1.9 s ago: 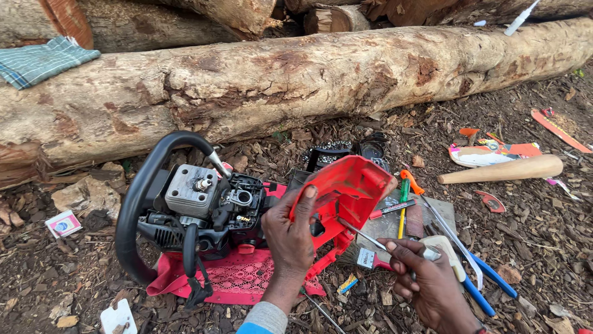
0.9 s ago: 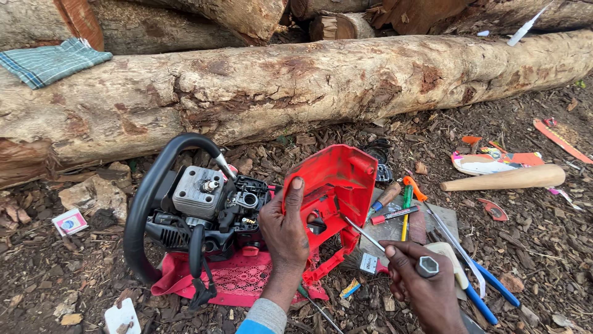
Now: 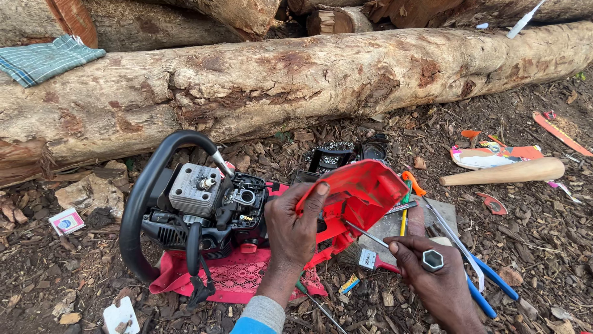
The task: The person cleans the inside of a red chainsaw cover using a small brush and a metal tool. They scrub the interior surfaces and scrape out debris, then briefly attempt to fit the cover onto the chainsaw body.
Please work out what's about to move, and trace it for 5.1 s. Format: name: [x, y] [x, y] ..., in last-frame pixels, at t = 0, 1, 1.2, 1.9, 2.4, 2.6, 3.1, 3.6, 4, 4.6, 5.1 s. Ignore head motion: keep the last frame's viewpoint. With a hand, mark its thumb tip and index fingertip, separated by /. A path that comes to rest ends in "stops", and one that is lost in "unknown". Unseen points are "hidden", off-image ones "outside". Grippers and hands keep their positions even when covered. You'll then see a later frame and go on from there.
red plastic chainsaw cover: [347, 204] [343, 200] [347, 201] [348, 206] [349, 205] [343, 201] [348, 200] [329, 201] [334, 205] [331, 206] [329, 206]
metal socket wrench screwdriver: [389, 249] [392, 250] [399, 250] [384, 248] [386, 248] [385, 248] [371, 249] [383, 243] [384, 247] stops
left hand: [323, 185]/[324, 188] [317, 179]/[320, 186] [319, 180]/[321, 186] [323, 186]/[324, 190] [322, 185]/[323, 190] [310, 181]/[318, 180] [323, 185]/[323, 189] [297, 167]/[314, 188] [308, 169]/[317, 188] [305, 169]/[313, 191] [303, 169]/[312, 191]
right hand: [391, 246]/[388, 243] [397, 249]/[392, 248] [406, 249]/[398, 246] [388, 252]/[384, 241] [389, 252]/[387, 245] [388, 253]/[385, 245] [377, 262]/[373, 246] [390, 252]/[386, 238] [391, 255]/[386, 243] stops

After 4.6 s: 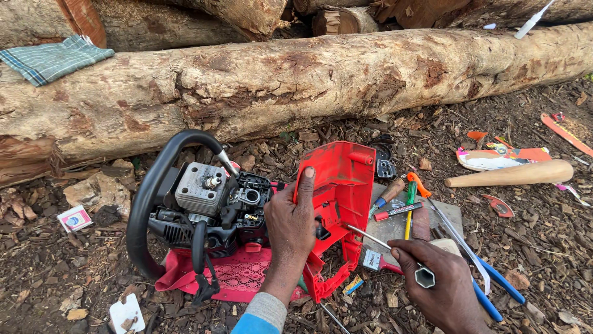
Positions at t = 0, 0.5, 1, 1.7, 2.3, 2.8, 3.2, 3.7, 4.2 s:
metal socket wrench screwdriver: [390, 249] [386, 250] [398, 246] [402, 246] [400, 246] [398, 248] [398, 247] [405, 245] [442, 220]
left hand: [310, 170]/[318, 191] [308, 169]/[316, 192] [309, 171]/[318, 194] [314, 174]/[321, 201] [317, 174]/[325, 184] [313, 176]/[323, 181] [310, 175]/[324, 197] [307, 178]/[325, 192] [275, 179]/[304, 169]
right hand: [396, 256]/[392, 245] [394, 258]/[390, 248] [401, 246]/[398, 238] [407, 242]/[402, 233] [405, 244]/[400, 234] [402, 241]/[397, 237] [405, 244]/[399, 251] [413, 241]/[410, 247] [451, 224]/[434, 216]

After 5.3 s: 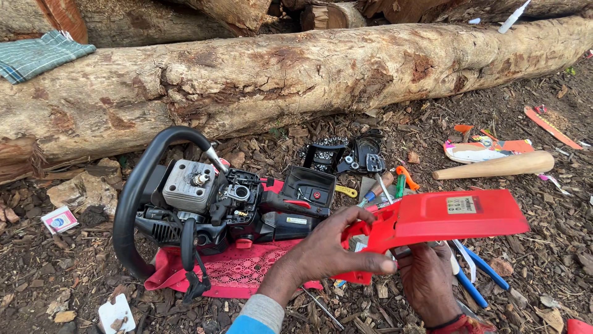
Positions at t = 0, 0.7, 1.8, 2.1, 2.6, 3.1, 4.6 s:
red plastic chainsaw cover: [426, 225] [422, 226] [339, 181] [338, 184] [345, 186] [366, 198] [361, 212]
metal socket wrench screwdriver: [386, 196] hidden [380, 230] [382, 235] [385, 244] [469, 213] [438, 226]
left hand: [386, 271]/[375, 227] [383, 267]/[365, 243] [318, 215]/[307, 184] [315, 215]/[311, 179] [316, 214]/[313, 177] [348, 217]/[328, 208] [336, 207]/[341, 201]
right hand: [413, 232]/[408, 228] [424, 232]/[417, 223] [372, 270]/[364, 263] [375, 281]/[363, 275] [363, 281]/[361, 278] [423, 214]/[431, 190] [424, 213]/[414, 215]

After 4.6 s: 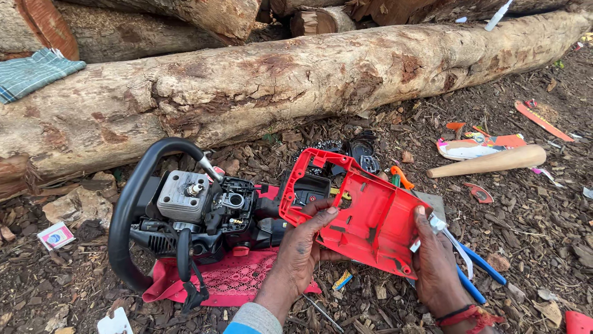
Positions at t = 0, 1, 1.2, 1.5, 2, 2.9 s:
red plastic chainsaw cover: [357, 213] [320, 189] [319, 187] [321, 194] [328, 197] [332, 204]
metal socket wrench screwdriver: [434, 225] [430, 208] [412, 209] [360, 237] [358, 235] [357, 242]
left hand: [331, 210]/[337, 203] [305, 201]/[301, 192] [308, 204]/[300, 194] [313, 205]/[306, 198] [326, 212]/[316, 203] [335, 227]/[320, 210]
right hand: [419, 212]/[410, 214] [415, 216]/[413, 201] [404, 221]/[409, 195] [367, 244]/[364, 224] [366, 243]/[361, 231] [354, 248]/[351, 235]

